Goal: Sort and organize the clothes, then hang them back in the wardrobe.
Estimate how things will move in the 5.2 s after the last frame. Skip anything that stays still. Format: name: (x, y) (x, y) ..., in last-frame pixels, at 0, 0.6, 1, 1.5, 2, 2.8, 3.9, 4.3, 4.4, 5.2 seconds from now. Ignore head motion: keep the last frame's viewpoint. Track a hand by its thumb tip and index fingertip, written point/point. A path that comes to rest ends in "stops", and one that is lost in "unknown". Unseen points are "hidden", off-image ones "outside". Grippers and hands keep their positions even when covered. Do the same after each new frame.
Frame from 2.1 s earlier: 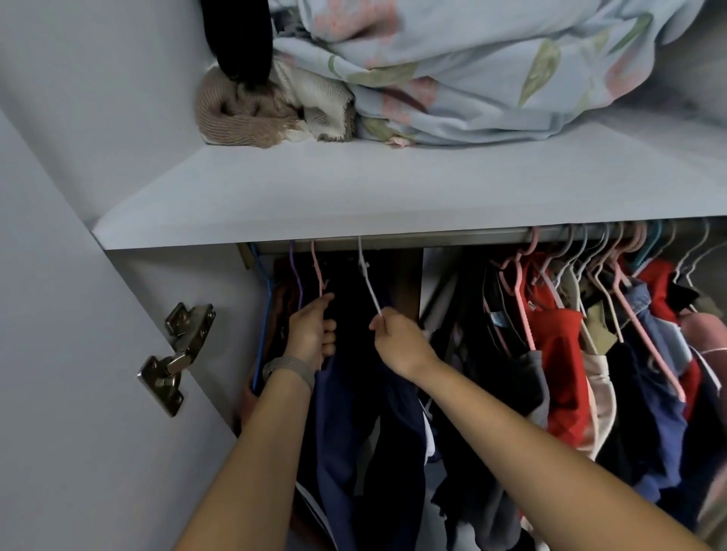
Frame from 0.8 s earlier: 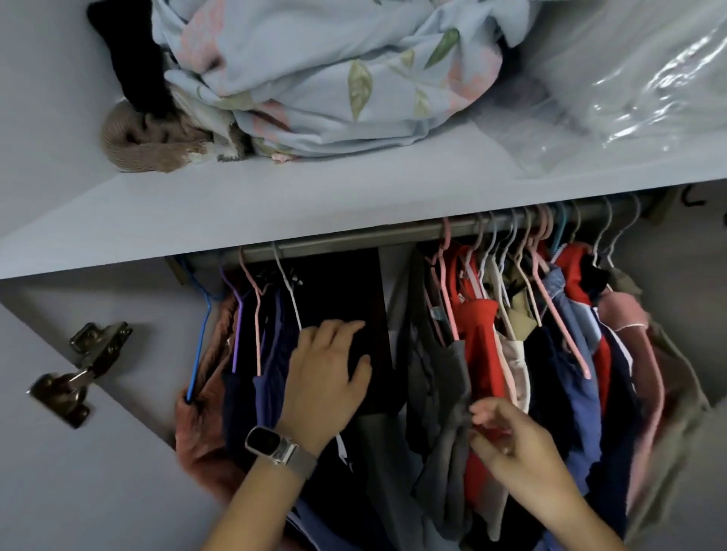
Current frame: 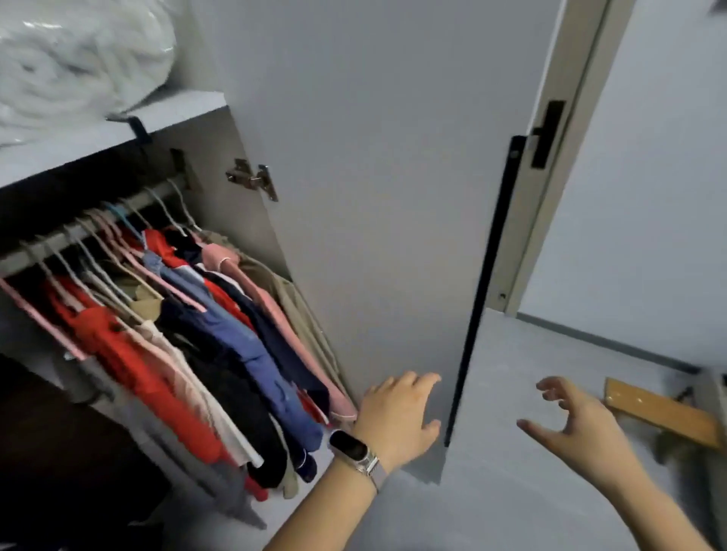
left hand: (440, 416)/(442, 370) outside outside outside outside outside outside outside outside (670, 439)/(676, 422)
right hand: (516, 426)/(536, 393) outside outside outside outside outside outside outside outside outside

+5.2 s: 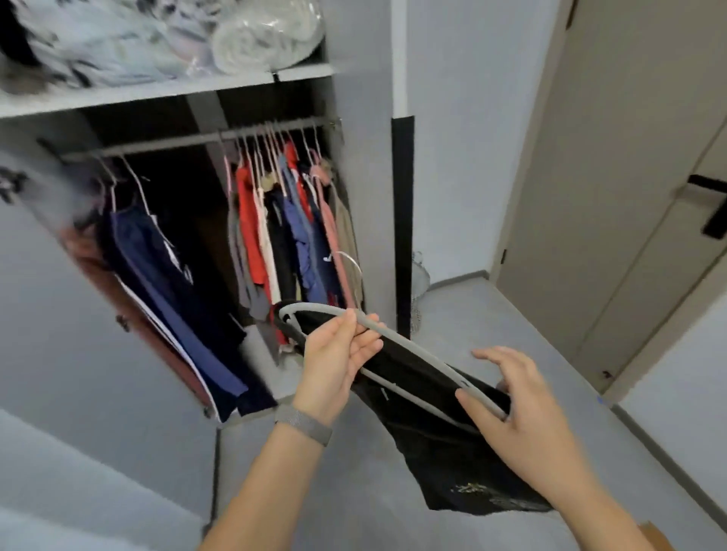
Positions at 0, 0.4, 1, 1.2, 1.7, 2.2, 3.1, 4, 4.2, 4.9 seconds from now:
black shorts with yellow print on grey hanger: (426, 415) (258, 397) (271, 270) (242, 265) (220, 268) (223, 279) (213, 289) stops
white wardrobe door with black handle: (373, 193) (373, 193) (373, 193) (373, 193) (373, 193) (373, 193) (373, 193) (373, 193) (374, 111) (246, 72)
left hand: (352, 311)/(373, 316) (196, 288)/(215, 295) (174, 221)/(176, 213) (169, 238)/(162, 232) (160, 235)/(160, 237) (158, 238)/(159, 237) (194, 206)/(195, 194) (343, 179)/(352, 173) (347, 162)/(358, 158) (194, 175)/(197, 170)
right hand: (457, 392)/(465, 356) (235, 333)/(247, 341) (214, 179)/(227, 190) (190, 190)/(194, 200) (164, 184)/(168, 181) (170, 218)/(171, 206) (262, 227)/(254, 220) (405, 115)/(419, 86) (406, 123)/(404, 121) (204, 132)/(212, 138)

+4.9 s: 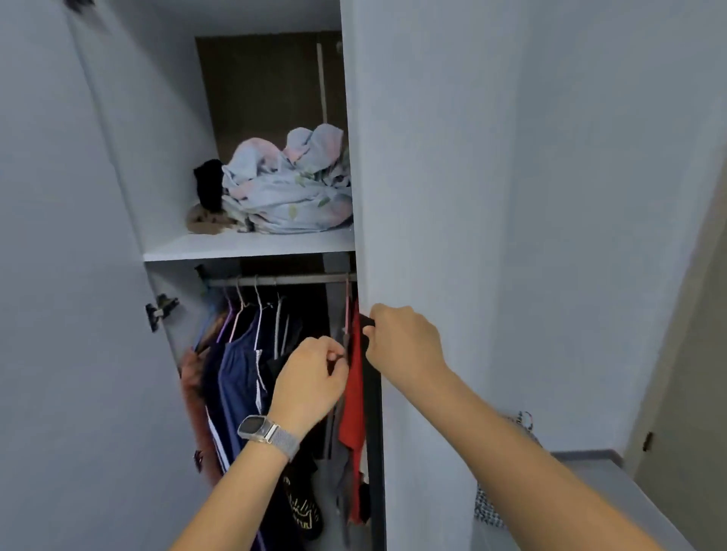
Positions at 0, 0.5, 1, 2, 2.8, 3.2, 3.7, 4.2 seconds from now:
white wardrobe door with black handle: (429, 261) (402, 258) (379, 274) (361, 137) stops
plain white wardrobe door: (74, 307) (74, 307) (74, 307) outside (189, 180) (208, 160) (207, 146) (215, 176)
left hand: (342, 358)/(346, 351) (266, 356)/(271, 345) (272, 336)/(278, 331) outside (249, 300)/(204, 254) (289, 293)/(247, 233) (290, 310)/(256, 239) (289, 306)/(255, 243)
right hand: (373, 322)/(378, 326) (321, 284)/(325, 285) (323, 273)/(325, 275) outside (217, 207)/(186, 147) (256, 204)/(253, 134) (274, 203)/(278, 163) (273, 201)/(279, 164)

